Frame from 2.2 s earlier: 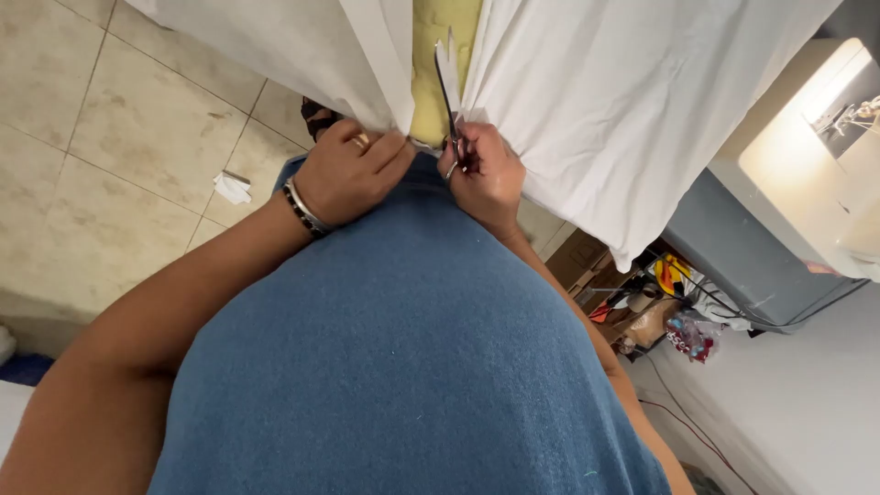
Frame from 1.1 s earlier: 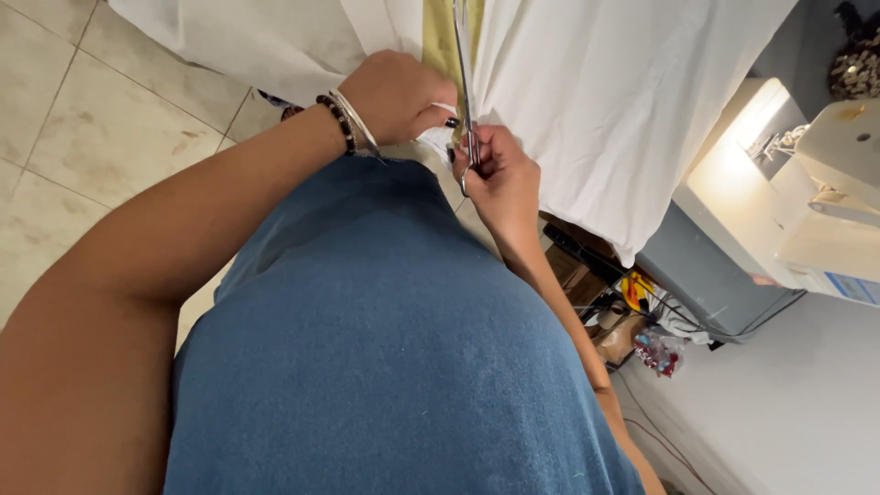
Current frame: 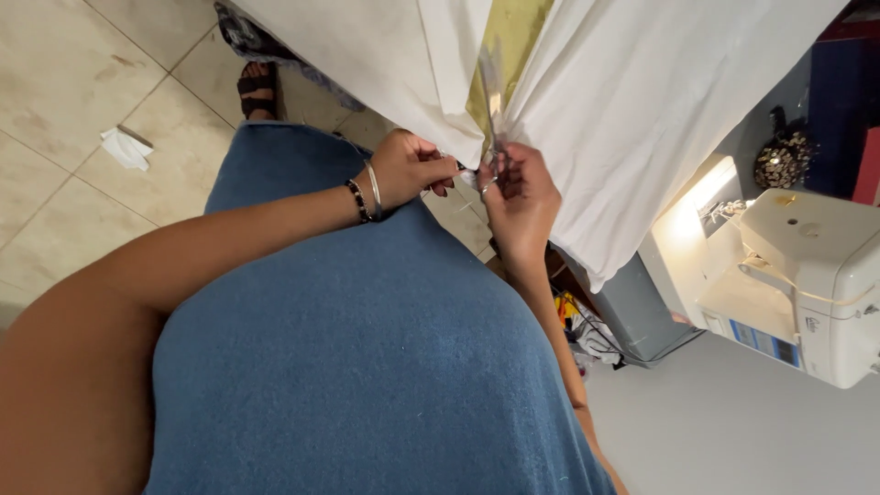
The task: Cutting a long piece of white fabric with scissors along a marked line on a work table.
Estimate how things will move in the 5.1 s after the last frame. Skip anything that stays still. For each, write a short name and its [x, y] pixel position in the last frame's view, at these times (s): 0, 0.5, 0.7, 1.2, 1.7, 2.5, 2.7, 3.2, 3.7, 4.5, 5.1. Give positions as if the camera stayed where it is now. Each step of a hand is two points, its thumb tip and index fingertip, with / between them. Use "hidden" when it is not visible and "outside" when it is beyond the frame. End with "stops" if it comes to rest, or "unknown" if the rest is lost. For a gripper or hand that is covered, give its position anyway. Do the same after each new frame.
metal scissors: [492, 121] [576, 136] [561, 94] [524, 67] [528, 68] [506, 226] [467, 221] [451, 225] [455, 221] [553, 148] [510, 122]
long white fabric: [605, 89] [607, 81] [618, 102] [614, 88] [613, 85] [591, 94] [584, 113] [567, 122] [564, 116] [566, 99] [574, 143]
left hand: [460, 170]/[451, 181] [460, 165]/[448, 170] [454, 146]/[418, 162] [452, 145]/[417, 163] [452, 119]/[467, 109] [452, 117]/[445, 118] [458, 117]/[448, 116] [454, 115]/[446, 115] [455, 116]/[446, 115] [444, 141]/[452, 129] [449, 120]/[443, 134]
right hand: [480, 162]/[497, 155] [490, 117]/[525, 138] [476, 104]/[514, 113] [464, 97]/[499, 100] [472, 92]/[504, 94] [475, 239]/[492, 236] [454, 287]/[479, 285] [442, 284]/[456, 274] [426, 268]/[462, 274] [474, 166]/[498, 186] [470, 153]/[498, 153]

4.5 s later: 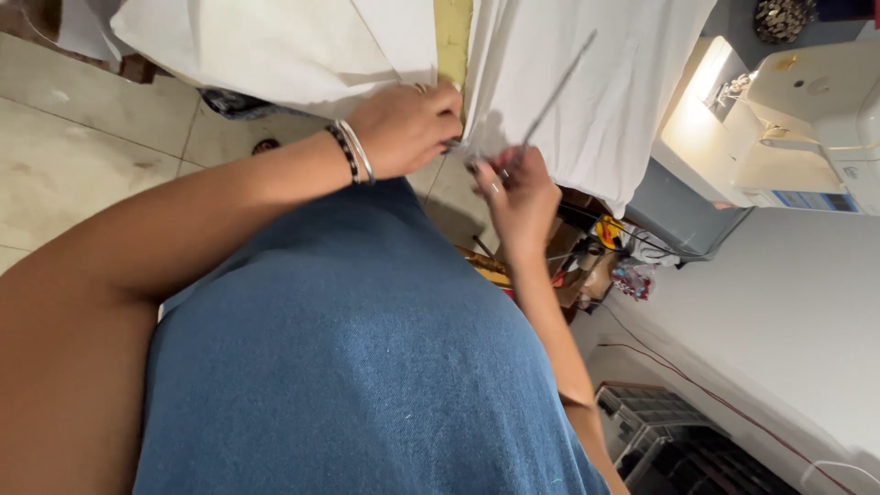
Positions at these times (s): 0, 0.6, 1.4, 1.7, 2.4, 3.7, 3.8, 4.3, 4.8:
metal scissors: [539, 121] [493, 107] [511, 125] [522, 120] [512, 130] [481, 124] [488, 118] [505, 122] [478, 149]
long white fabric: [536, 69] [557, 103] [564, 110] [572, 107] [566, 111] [558, 114] [554, 108] [572, 89] [565, 68]
left hand: [443, 146]/[446, 134] [442, 130]/[441, 145] [455, 150]/[446, 149] [442, 148]/[441, 148] [433, 153]/[427, 157] [425, 185]/[428, 186] [429, 207]/[423, 196] [441, 165]/[437, 173] [439, 165]/[438, 170]
right hand: [477, 162]/[503, 170] [469, 147]/[493, 138] [480, 150]/[495, 150] [478, 151]/[493, 147] [475, 154]/[487, 153] [469, 157]/[481, 150] [471, 157]/[480, 153] [481, 155]/[489, 152] [459, 175]/[482, 160]

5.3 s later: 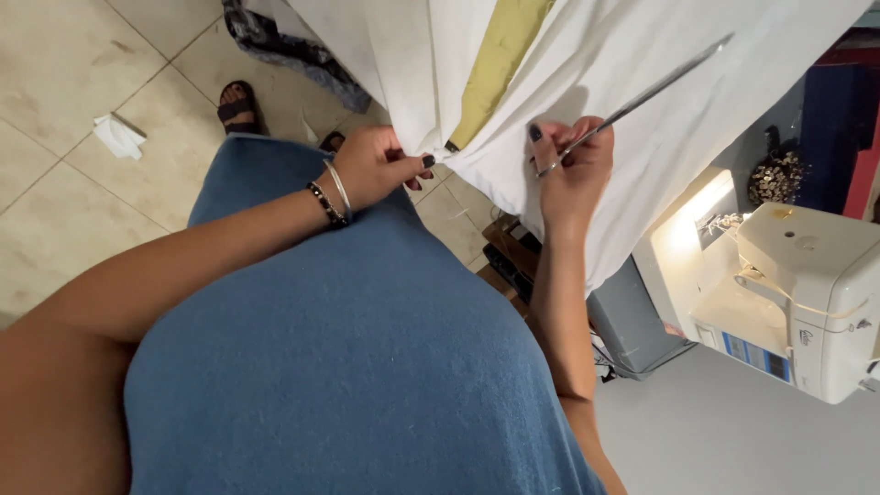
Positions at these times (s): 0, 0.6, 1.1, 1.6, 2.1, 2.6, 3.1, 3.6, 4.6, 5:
metal scissors: [615, 117] [475, 136] [447, 193] [437, 187] [438, 172] [432, 168] [463, 195] [462, 200] [478, 189] [499, 187]
long white fabric: [591, 76] [611, 121] [634, 114] [605, 128] [588, 133] [585, 136] [579, 134] [572, 136] [573, 135] [577, 129]
left hand: [426, 164]/[423, 170] [432, 125]/[432, 142] [474, 95]/[469, 121] [453, 118]/[447, 132] [448, 91]/[445, 97] [444, 101]/[429, 108] [454, 99]/[431, 98] [455, 101]/[434, 100] [456, 101]/[433, 101] [440, 115]/[432, 121]
right hand: [538, 125]/[571, 137] [462, 162]/[484, 144] [493, 148]/[486, 169] [477, 153]/[476, 168] [486, 137]/[480, 151] [489, 142]/[476, 150] [441, 249]/[452, 223] [441, 245]/[480, 243] [470, 235]/[515, 240] [471, 183]/[479, 172]

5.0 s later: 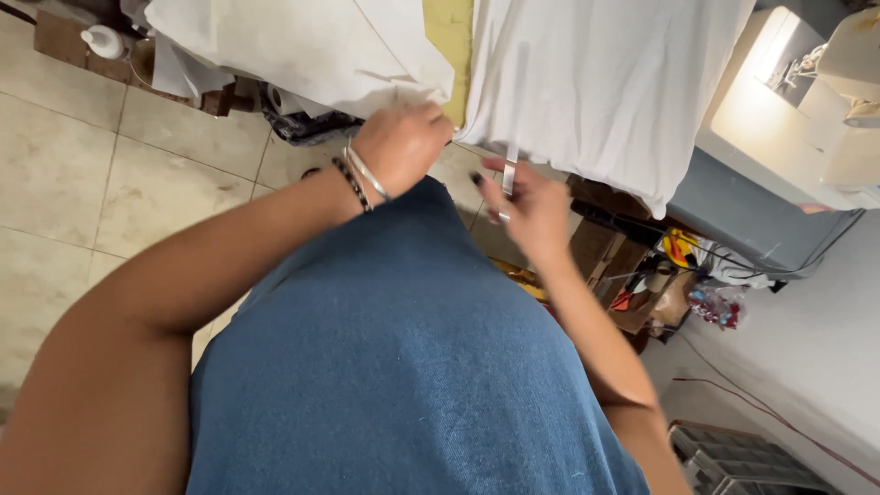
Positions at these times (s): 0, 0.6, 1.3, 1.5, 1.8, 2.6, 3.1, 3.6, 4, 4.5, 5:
metal scissors: [510, 168] [503, 124] [505, 126] [506, 124] [508, 130] [516, 136] [431, 123] [451, 167] [447, 177] [445, 170] [457, 115]
long white fabric: [564, 76] [556, 102] [550, 109] [552, 109] [560, 108] [568, 105] [587, 73] [579, 84] [577, 86] [579, 79] [566, 65]
left hand: [438, 131]/[433, 141] [439, 133]/[430, 130] [436, 161]/[444, 153] [425, 159]/[440, 145] [419, 154]/[438, 140] [418, 136]/[423, 150] [433, 133]/[427, 130] [425, 137]/[410, 152] [447, 147]/[432, 139] [439, 158]/[431, 158] [430, 163]/[433, 157]
right hand: [483, 178]/[488, 164] [467, 141]/[464, 162] [465, 135]/[463, 153] [467, 136]/[461, 150] [463, 145]/[464, 150] [479, 158]/[482, 135] [466, 142]/[477, 130] [473, 145]/[472, 138] [480, 154]/[471, 144] [475, 164]/[469, 142] [464, 143]/[471, 135]

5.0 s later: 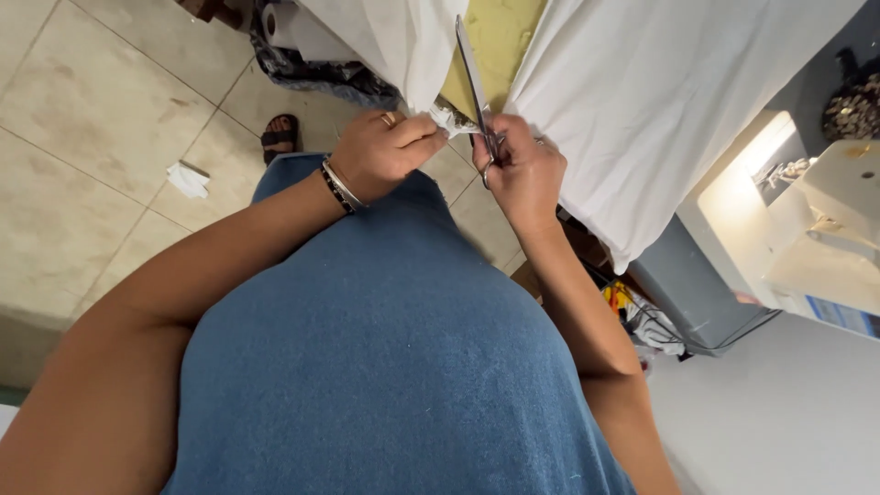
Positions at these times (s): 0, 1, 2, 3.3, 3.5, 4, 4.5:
metal scissors: [478, 102] [503, 84] [480, 136] [454, 160] [439, 137] [464, 93] [425, 197]
long white fabric: [605, 89] [609, 73] [603, 84] [617, 103] [612, 91] [647, 76] [596, 78]
left hand: [437, 142]/[439, 138] [436, 141]/[437, 137] [457, 138]/[452, 127] [460, 90]/[453, 88] [453, 98]/[436, 98] [434, 101]/[439, 98] [442, 25]/[442, 37]
right hand: [475, 134]/[486, 128] [475, 122]/[477, 117] [488, 142]/[502, 148] [499, 129]/[512, 149] [492, 126]/[480, 128] [481, 125]/[503, 97] [475, 199]/[451, 195]

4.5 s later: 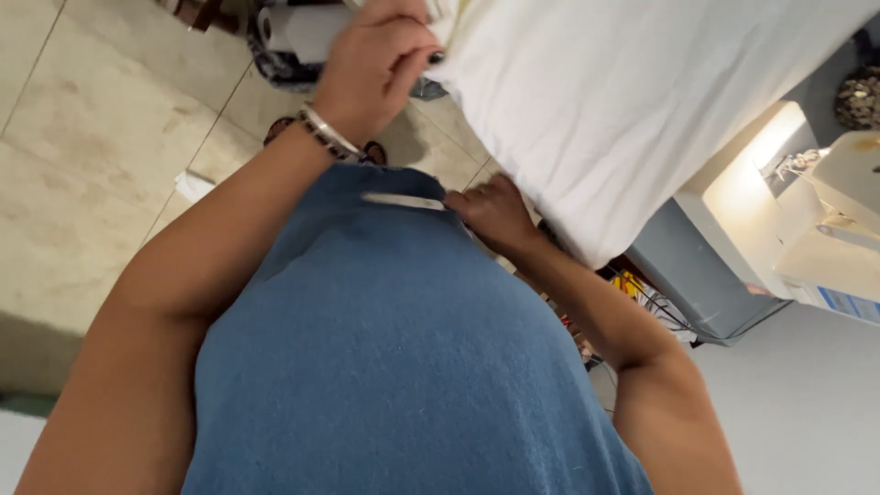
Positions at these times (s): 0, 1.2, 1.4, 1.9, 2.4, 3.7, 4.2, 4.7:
metal scissors: [424, 203] [389, 35] [398, 58] [405, 155] [407, 155] [411, 163] [453, 187] [485, 194]
long white fabric: [591, 89] [653, 26] [644, 13] [601, 10] [608, 25] [609, 30] [598, 30] [594, 17]
left hand: [432, 39]/[433, 50] [417, 72]/[425, 65] [414, 61]/[412, 53] [426, 49]/[419, 59] [393, 99]/[401, 100] [423, 100]/[427, 110] [424, 102]/[425, 123] [424, 101]/[422, 120]
right hand: [473, 204]/[449, 201] [447, 68]/[446, 32] [474, 83]/[443, 74] [456, 130]/[442, 132] [459, 130]/[444, 138] [457, 142]/[441, 145] [496, 204]/[487, 187] [507, 254]/[494, 237]

